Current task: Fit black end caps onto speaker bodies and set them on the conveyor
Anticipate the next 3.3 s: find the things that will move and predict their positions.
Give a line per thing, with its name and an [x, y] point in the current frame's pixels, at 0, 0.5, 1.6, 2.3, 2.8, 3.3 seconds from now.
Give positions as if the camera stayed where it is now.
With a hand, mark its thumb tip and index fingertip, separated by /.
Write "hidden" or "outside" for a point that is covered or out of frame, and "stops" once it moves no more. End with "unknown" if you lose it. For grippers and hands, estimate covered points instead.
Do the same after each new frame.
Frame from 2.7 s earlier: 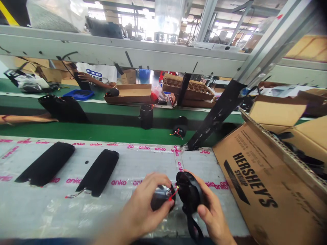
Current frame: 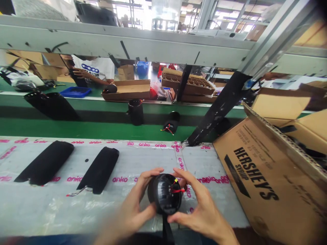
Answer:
black cylindrical speaker body: [157, 192] [162, 194] [162, 195] stops
left hand: [160, 203]/[159, 175] [150, 181]/[162, 173] [151, 183]/[156, 178] [155, 177]/[169, 176] stops
right hand: [166, 219]/[174, 169] [166, 210]/[177, 172] [174, 200]/[175, 182] [174, 206]/[175, 182] [171, 208]/[175, 182] [169, 213]/[175, 179]

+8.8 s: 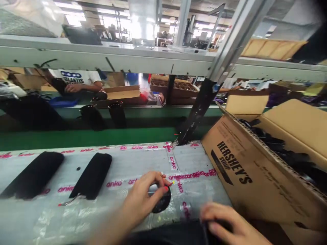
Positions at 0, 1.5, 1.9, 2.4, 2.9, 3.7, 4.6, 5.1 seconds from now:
black cylindrical speaker body: [160, 197] [144, 190] [145, 187] [149, 189] [143, 186] [143, 186] [143, 185] [138, 184]
black end cap with strap: [215, 230] [174, 181] [169, 179] [168, 174] [163, 173] [163, 179] [162, 176] [152, 178]
left hand: [165, 186]/[163, 190] [152, 177]/[152, 177] [154, 179]/[156, 181] [157, 189]/[159, 191] [152, 182]/[153, 184] [147, 175]/[150, 182] [146, 176]/[149, 176] [142, 182]/[145, 181]
right hand: [208, 213]/[206, 208] [184, 177]/[168, 172] [172, 190]/[167, 163] [175, 182]/[162, 159] [169, 179]/[157, 160] [161, 195]/[161, 165] [160, 185]/[160, 162] [149, 196]/[151, 158]

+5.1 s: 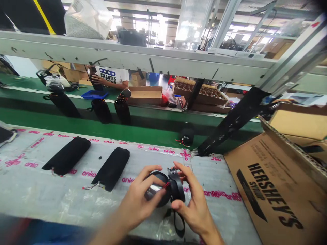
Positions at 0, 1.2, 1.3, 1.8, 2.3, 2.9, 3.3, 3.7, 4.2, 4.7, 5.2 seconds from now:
black cylindrical speaker body: [158, 189] [156, 193] [156, 193] [157, 192] [157, 193] [162, 197] [166, 200] [166, 202] stops
black end cap with strap: [176, 188] [161, 192] [160, 192] [159, 190] [159, 191] [164, 194] [168, 198] [167, 200] stops
left hand: [162, 187]/[165, 188] [141, 178]/[157, 171] [139, 179]/[158, 173] [140, 186]/[154, 175] [152, 186]/[159, 188] [163, 183]/[164, 189] [167, 204]/[167, 185] [154, 193]/[162, 181] [155, 193]/[162, 180] [157, 229]/[165, 178] [161, 224]/[166, 181]
right hand: [174, 209]/[174, 165] [155, 223]/[165, 175] [156, 224]/[167, 175] [158, 216]/[169, 179] [158, 209]/[165, 176] [161, 208]/[168, 176] [169, 215]/[173, 182] [182, 217]/[178, 184] [178, 204]/[176, 191] [180, 202]/[177, 190] [179, 204]/[177, 189]

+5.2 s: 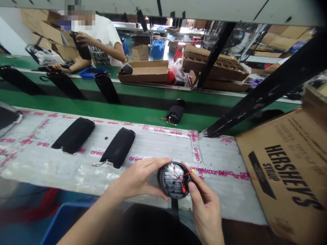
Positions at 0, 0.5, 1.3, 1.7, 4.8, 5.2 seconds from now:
black cylindrical speaker body: [172, 182] [171, 183] [173, 184] [176, 183] [177, 98] [177, 98]
black end cap with strap: [175, 180] [173, 181] [176, 182] [178, 180] [179, 85] [179, 85]
black cylindrical speaker body: [176, 112] [176, 112] [176, 112] [176, 112] [170, 173] [175, 172]
left hand: [168, 199]/[173, 161] [161, 169]/[172, 159] [163, 168]/[176, 161] [166, 169]/[178, 162] [172, 185]/[162, 153] [173, 175]/[172, 152]
right hand: [186, 182]/[184, 169] [188, 188]/[185, 170] [180, 199]/[184, 167] [186, 194]/[187, 167] unknown

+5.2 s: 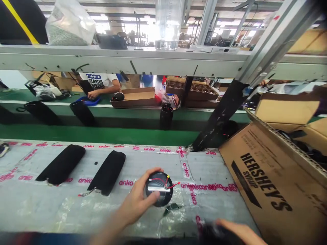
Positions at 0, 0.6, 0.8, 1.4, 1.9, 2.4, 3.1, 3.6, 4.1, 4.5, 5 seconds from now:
black cylindrical speaker body: [159, 189] [160, 191] [159, 192] [160, 192] [157, 191] [159, 192] [159, 192] [158, 191] [162, 180] [166, 176] [165, 188]
black end cap with strap: [217, 233] [188, 185] stops
left hand: [160, 193]/[160, 170] [160, 189]/[169, 178] [162, 188]/[169, 178] [162, 187]/[160, 169] [148, 172]/[144, 182] [150, 178]/[149, 181] [158, 179]/[157, 178] [155, 172]/[158, 173] [168, 197]/[157, 161] [169, 186]/[160, 160] [164, 205]/[159, 175]
right hand: [205, 205]/[204, 193] [178, 178]/[175, 179] [165, 170]/[168, 177] [164, 174]/[163, 178] [165, 178]/[162, 175] [166, 178]/[166, 179] [173, 184]/[165, 187] [169, 181]/[160, 181] [167, 192]/[169, 168] [169, 183]/[173, 167] [168, 203]/[173, 179]

